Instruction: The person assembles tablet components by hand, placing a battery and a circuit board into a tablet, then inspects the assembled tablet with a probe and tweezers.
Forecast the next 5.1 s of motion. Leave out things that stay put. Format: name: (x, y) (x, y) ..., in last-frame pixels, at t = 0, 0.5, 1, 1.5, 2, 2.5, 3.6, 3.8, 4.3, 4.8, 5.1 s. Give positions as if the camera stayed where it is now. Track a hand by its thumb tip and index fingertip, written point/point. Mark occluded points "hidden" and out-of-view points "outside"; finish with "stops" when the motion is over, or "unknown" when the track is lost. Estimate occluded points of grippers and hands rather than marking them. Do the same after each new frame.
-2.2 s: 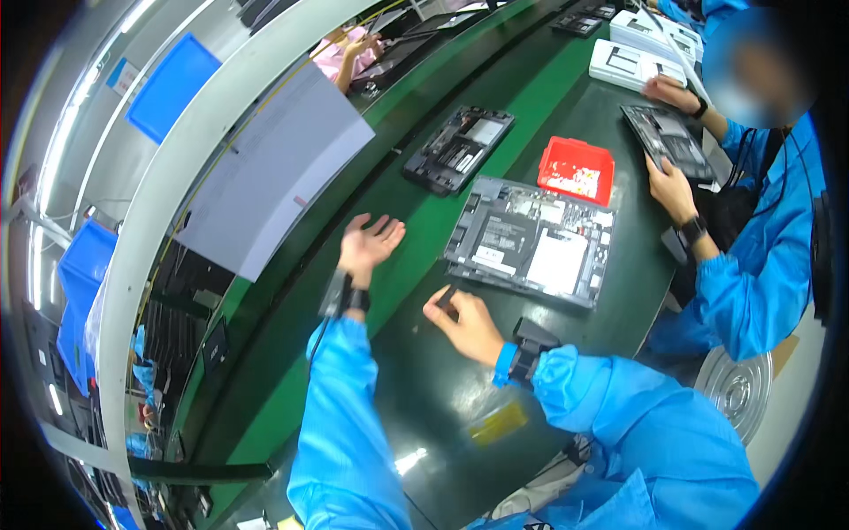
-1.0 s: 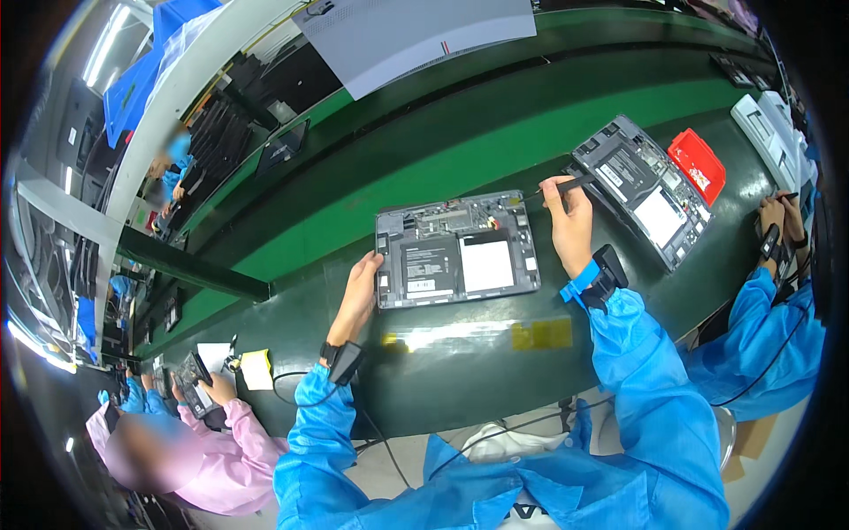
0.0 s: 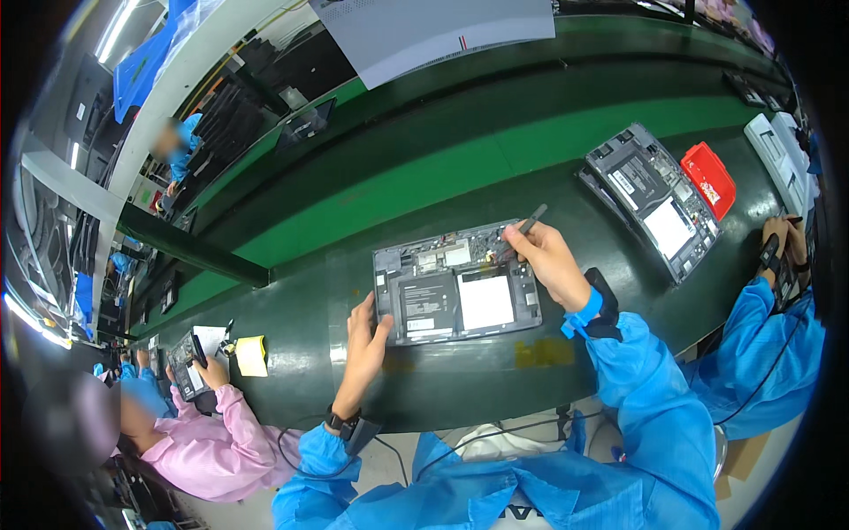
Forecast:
open tablet with battery: (456, 282) (456, 288) (456, 288) (456, 288) (456, 288) (461, 308) (438, 308) stops
black tweezers: (525, 227) (530, 210) (498, 208) (493, 214) (536, 205) (520, 264) (495, 281) (493, 284) (493, 282) (496, 285) (501, 275)
left hand: (389, 316)/(371, 293) (495, 286)/(489, 253) (498, 305)/(507, 273) (497, 306)/(506, 276) (499, 267)/(498, 241) (437, 288)/(433, 262) (463, 342)/(465, 309) stops
right hand: (505, 231)/(501, 235) (521, 216)/(538, 189) (494, 214)/(499, 201) (490, 220)/(494, 209) (529, 199)/(537, 193) (516, 266)/(528, 251) (500, 288)/(493, 273) (498, 290)/(489, 275) (498, 290)/(488, 276) (494, 283)/(502, 277) (489, 280)/(499, 275)

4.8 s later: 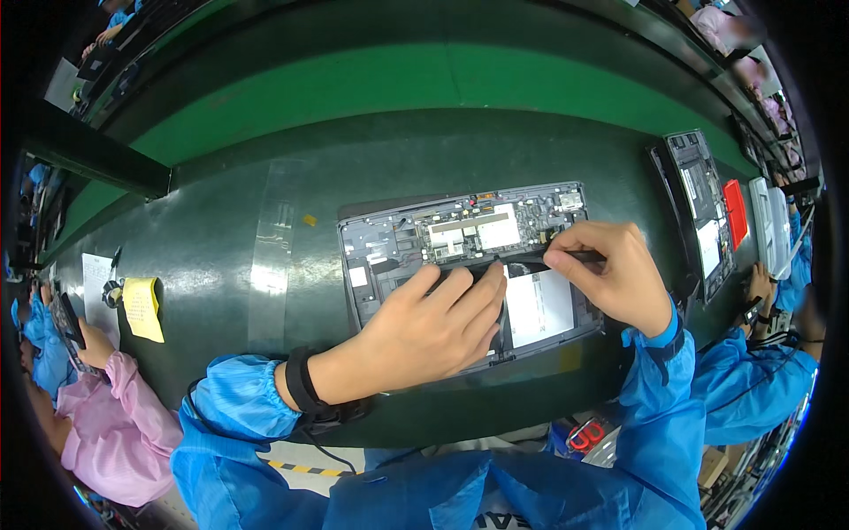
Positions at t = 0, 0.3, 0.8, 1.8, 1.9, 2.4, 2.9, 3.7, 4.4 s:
black tweezers: (550, 257) (557, 244) (555, 241) (555, 240) (537, 228) (523, 177) (531, 280) (549, 397) (556, 468)
left hand: (480, 327)/(491, 284) (478, 324)/(494, 282) (478, 322)/(493, 280) (477, 320)/(492, 279) (479, 322)/(492, 278) (492, 358)/(490, 279) (466, 354)/(490, 271) (449, 339)/(472, 291) (484, 459)/(489, 451)
right hand: (553, 255)/(559, 248) (542, 247)/(549, 242) (538, 243)/(543, 241) (538, 242)/(541, 241) (543, 234)/(547, 229) (507, 241)/(518, 184) (538, 263)/(510, 243) (536, 381)/(530, 355) (525, 473)/(539, 454)

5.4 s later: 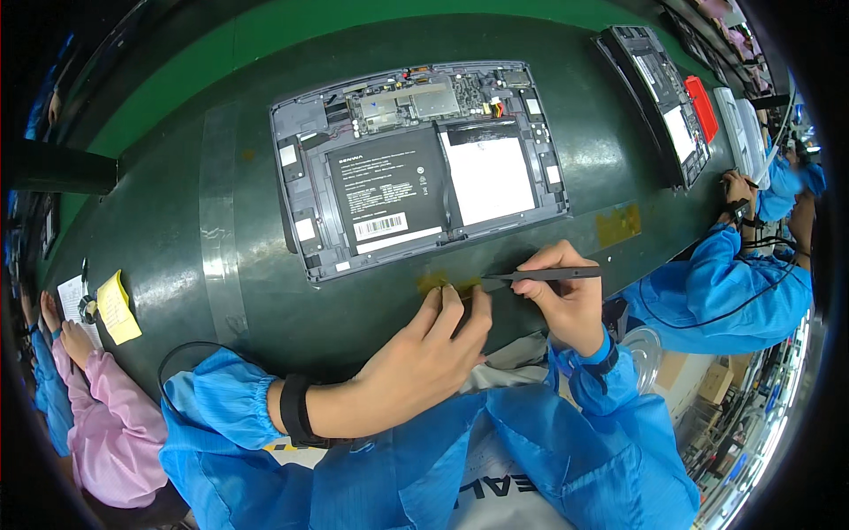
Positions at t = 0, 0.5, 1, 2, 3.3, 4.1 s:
open tablet with battery: hidden hidden hidden hidden outside (438, 178)
black tweezers: (544, 274) (544, 294) (577, 154) (554, 117) (632, 132) (592, 107)
small yellow tape piece: (467, 284) (467, 284) (489, 172) (442, 188) hidden hidden
left hand: (469, 356)/(464, 311) (467, 351)/(464, 310) (433, 295)/(462, 263) (421, 255)/(460, 209) outside (299, 181)/(289, 203)
right hand: (514, 283)/(524, 269) (509, 293)/(511, 268) (547, 179)/(555, 147) (535, 116)/(540, 110) (598, 97)/(603, 104) (577, 102)/(562, 98)

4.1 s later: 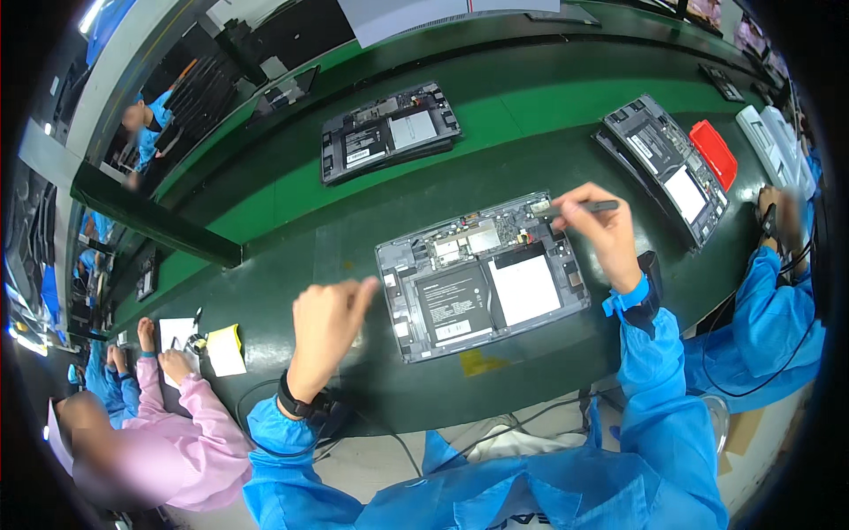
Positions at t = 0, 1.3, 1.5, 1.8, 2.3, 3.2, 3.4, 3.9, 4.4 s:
black tweezers: (578, 208) (529, 251) (528, 250) (527, 250) (530, 239) (535, 242) (534, 243) (491, 229) (527, 282)
left hand: (382, 287)/(376, 300) (479, 321)/(489, 289) (479, 322)/(491, 291) (478, 324)/(491, 292) (478, 319)/(491, 286) (482, 318)/(493, 284) (483, 318)/(493, 283) (487, 317)/(492, 280) (485, 315)/(487, 279)
right hand: (565, 209)/(556, 208) (526, 260)/(520, 242) (526, 262)/(518, 242) (527, 261)/(519, 242) (533, 247)/(538, 236) (516, 244)/(536, 248) (518, 244)/(534, 247) (502, 243)/(509, 219) (520, 265)/(499, 255)

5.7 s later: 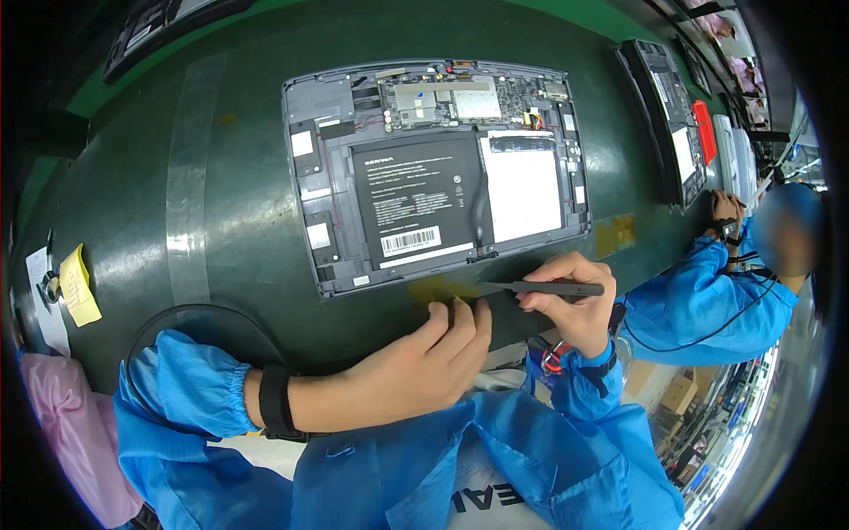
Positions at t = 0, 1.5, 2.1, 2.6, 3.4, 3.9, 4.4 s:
black tweezers: (544, 288) (573, 215) (551, 292) (546, 312) (632, 112) (565, 55) (536, 57)
small yellow tape piece: (464, 289) (487, 196) (488, 195) (488, 195) hidden hidden hidden
small yellow tape piece: hidden hidden (467, 289) (467, 289) (509, 172) (529, 108) (519, 128)
left hand: (456, 358)/(469, 320) (445, 292)/(464, 220) (439, 349)/(438, 309) (438, 357)/(437, 318) (425, 253)/(474, 199) (514, 182)/(544, 128) (506, 192)/(542, 151)
right hand: (515, 303)/(528, 282) (543, 228)/(555, 204) (531, 300)/(541, 281) (515, 313)/(528, 293) (641, 113)/(635, 66) (571, 52)/(578, 17) (535, 62)/(546, 14)

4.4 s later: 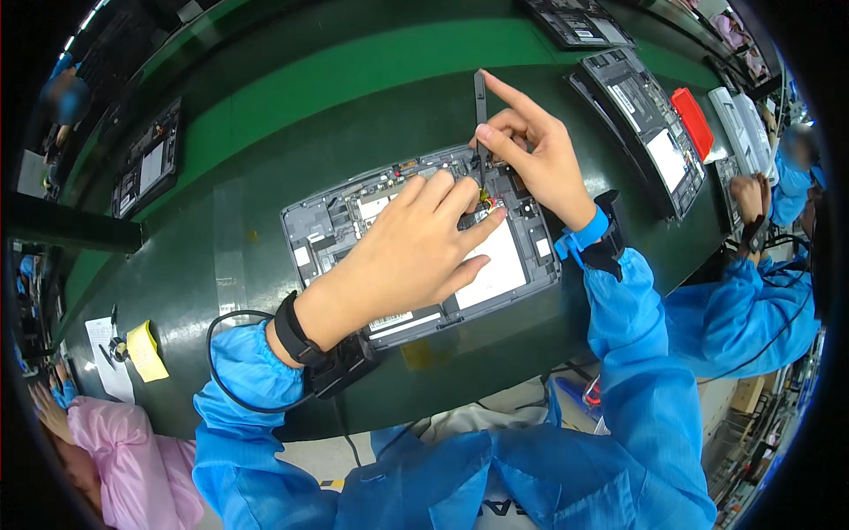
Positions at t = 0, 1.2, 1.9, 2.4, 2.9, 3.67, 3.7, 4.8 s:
open tablet with battery: (421, 246) (416, 208) (297, 46) stops
open tablet with battery: (578, 21) (578, 21) (568, 20) (460, 3) (420, 217) stops
black tweezers: (480, 127) (523, 121) (553, 113) (618, 157) (551, 136) (477, 177) (476, 180) (471, 186)
left hand: (475, 259)/(500, 215) (305, 212)/(258, 147) (503, 9)/(487, 23) outside/(371, 5) (286, 254)/(260, 221) (438, 260)/(442, 223) (437, 261)/(441, 223) (427, 266)/(441, 219)
right hand: (478, 135)/(480, 79) (487, 146)/(519, 122) (530, 122)/(545, 104) (623, 150)/(592, 120) (542, 136)/(535, 131) (478, 181)/(481, 169) (480, 183)/(483, 169) (482, 193)/(478, 174)

